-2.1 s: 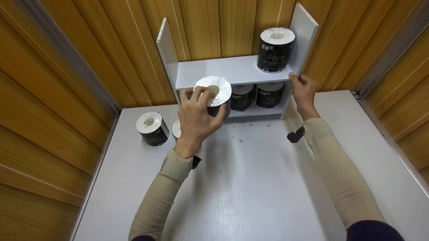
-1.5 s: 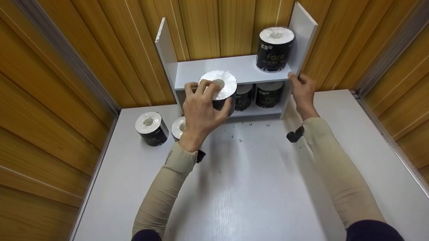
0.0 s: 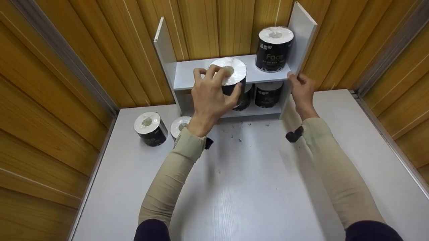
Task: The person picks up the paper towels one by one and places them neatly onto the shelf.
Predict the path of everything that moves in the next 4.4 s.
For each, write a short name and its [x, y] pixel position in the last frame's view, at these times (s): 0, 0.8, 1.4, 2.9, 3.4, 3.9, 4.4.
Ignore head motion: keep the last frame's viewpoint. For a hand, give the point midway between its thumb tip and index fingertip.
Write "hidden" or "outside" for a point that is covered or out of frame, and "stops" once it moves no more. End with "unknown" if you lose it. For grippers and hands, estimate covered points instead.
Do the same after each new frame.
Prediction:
black-wrapped paper roll: [228, 80] [233, 73] [236, 68] [239, 61] stops
left hand: [238, 81] [244, 74] [248, 68] [252, 58] [253, 57] [254, 54] [254, 53]

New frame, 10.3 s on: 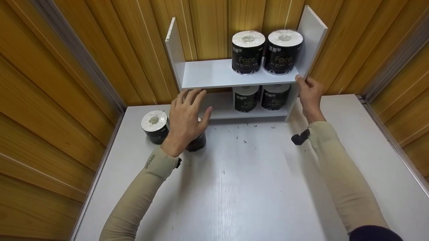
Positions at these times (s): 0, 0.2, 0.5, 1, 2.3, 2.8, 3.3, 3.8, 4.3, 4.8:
left hand: [212, 101] [208, 104] [205, 110] [202, 119] [200, 132] stops

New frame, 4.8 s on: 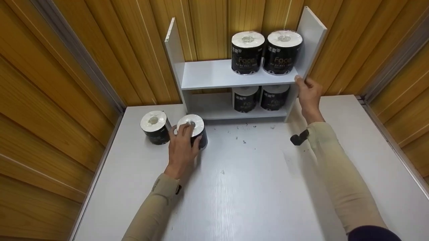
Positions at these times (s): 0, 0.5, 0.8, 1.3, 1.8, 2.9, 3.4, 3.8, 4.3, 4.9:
black-wrapped paper roll: [192, 132] [194, 131] [195, 129] [198, 126] [200, 121] [206, 114] [207, 112] [208, 111] [209, 109] [209, 107]
left hand: [201, 131] [203, 130] [204, 129] [206, 126] [209, 121] [214, 115] [216, 114] [217, 112] stops

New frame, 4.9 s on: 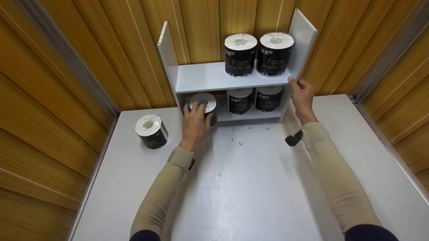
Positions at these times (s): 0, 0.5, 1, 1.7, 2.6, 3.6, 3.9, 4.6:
black-wrapped paper roll: [204, 110] [204, 108] [203, 107] [203, 107] [203, 107] [204, 102] stops

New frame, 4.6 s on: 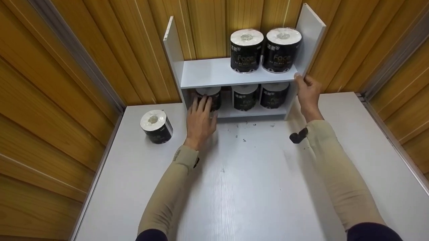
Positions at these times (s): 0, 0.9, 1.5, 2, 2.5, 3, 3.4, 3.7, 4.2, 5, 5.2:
left hand: [217, 107] [207, 115] [189, 115] [177, 115] [169, 117] [165, 120] [163, 124] stops

